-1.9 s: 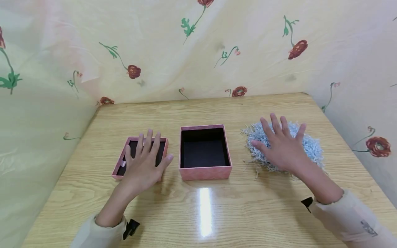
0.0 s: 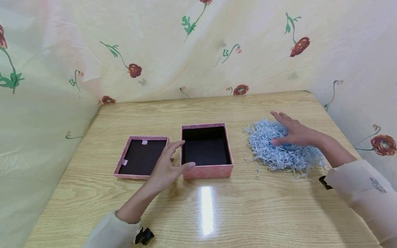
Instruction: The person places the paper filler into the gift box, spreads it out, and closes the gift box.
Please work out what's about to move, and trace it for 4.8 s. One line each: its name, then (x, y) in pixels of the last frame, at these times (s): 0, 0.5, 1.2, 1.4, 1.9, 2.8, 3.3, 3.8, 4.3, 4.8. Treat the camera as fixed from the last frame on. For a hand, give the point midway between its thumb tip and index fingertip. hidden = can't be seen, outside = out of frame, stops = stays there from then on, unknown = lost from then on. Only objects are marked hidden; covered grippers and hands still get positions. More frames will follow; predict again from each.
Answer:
light blue shredded paper filler: (282, 147) (282, 147) (279, 146) (279, 146) (285, 145) (292, 131) (291, 121) (285, 113) (273, 112) (253, 116)
right hand: (278, 126) (273, 135) (274, 137) (278, 137) (289, 130) (297, 114) (295, 106) (287, 99) (273, 100) (254, 105)

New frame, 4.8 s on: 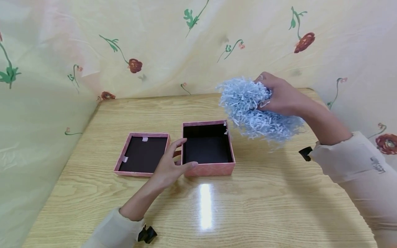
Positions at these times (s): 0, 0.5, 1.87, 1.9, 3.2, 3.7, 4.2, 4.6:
light blue shredded paper filler: (257, 111) (239, 115) (216, 129) (215, 129) (205, 138) (205, 141) (207, 144) (208, 146)
right hand: (258, 101) (242, 105) (218, 116) (217, 117) (204, 129) (203, 134) (208, 145) (208, 152)

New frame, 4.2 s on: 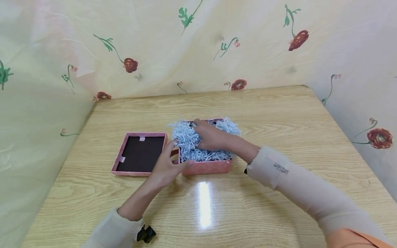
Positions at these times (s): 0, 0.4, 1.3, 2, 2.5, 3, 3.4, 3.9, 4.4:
right hand: (204, 143) (204, 150) (194, 138) (196, 148) (196, 148) (205, 138) (211, 146) (204, 145) (200, 138)

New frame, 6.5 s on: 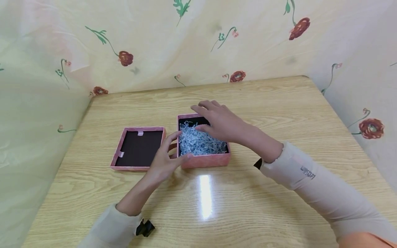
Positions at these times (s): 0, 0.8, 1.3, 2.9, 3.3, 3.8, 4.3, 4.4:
left hand: (192, 142) (172, 140) (155, 138) (126, 142) (126, 143) (126, 144) (123, 140) (122, 139)
right hand: (200, 118) (186, 127) (179, 129) (158, 151) (154, 154) (152, 155) (150, 152) (149, 152)

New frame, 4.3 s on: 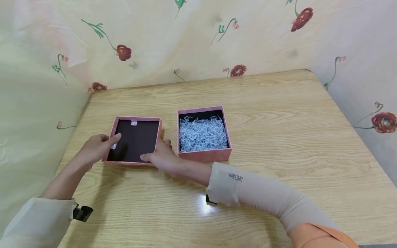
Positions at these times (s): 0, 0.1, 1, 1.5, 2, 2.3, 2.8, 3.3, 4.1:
pink gift box lid with ribbon: (133, 141) (132, 140) (134, 127) (141, 118) (159, 109) (174, 107) (191, 101) (193, 100) (197, 95)
left hand: (121, 137) (120, 136) (120, 125) (126, 117) (145, 109) (159, 109) (176, 106) (179, 105) (169, 95)
right hand: (148, 149) (148, 148) (149, 139) (158, 129) (181, 119) (198, 114) (219, 106) (224, 102) (239, 85)

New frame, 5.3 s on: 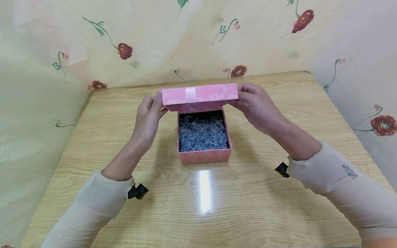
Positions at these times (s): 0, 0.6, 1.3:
left hand: (169, 98) (174, 105) unknown

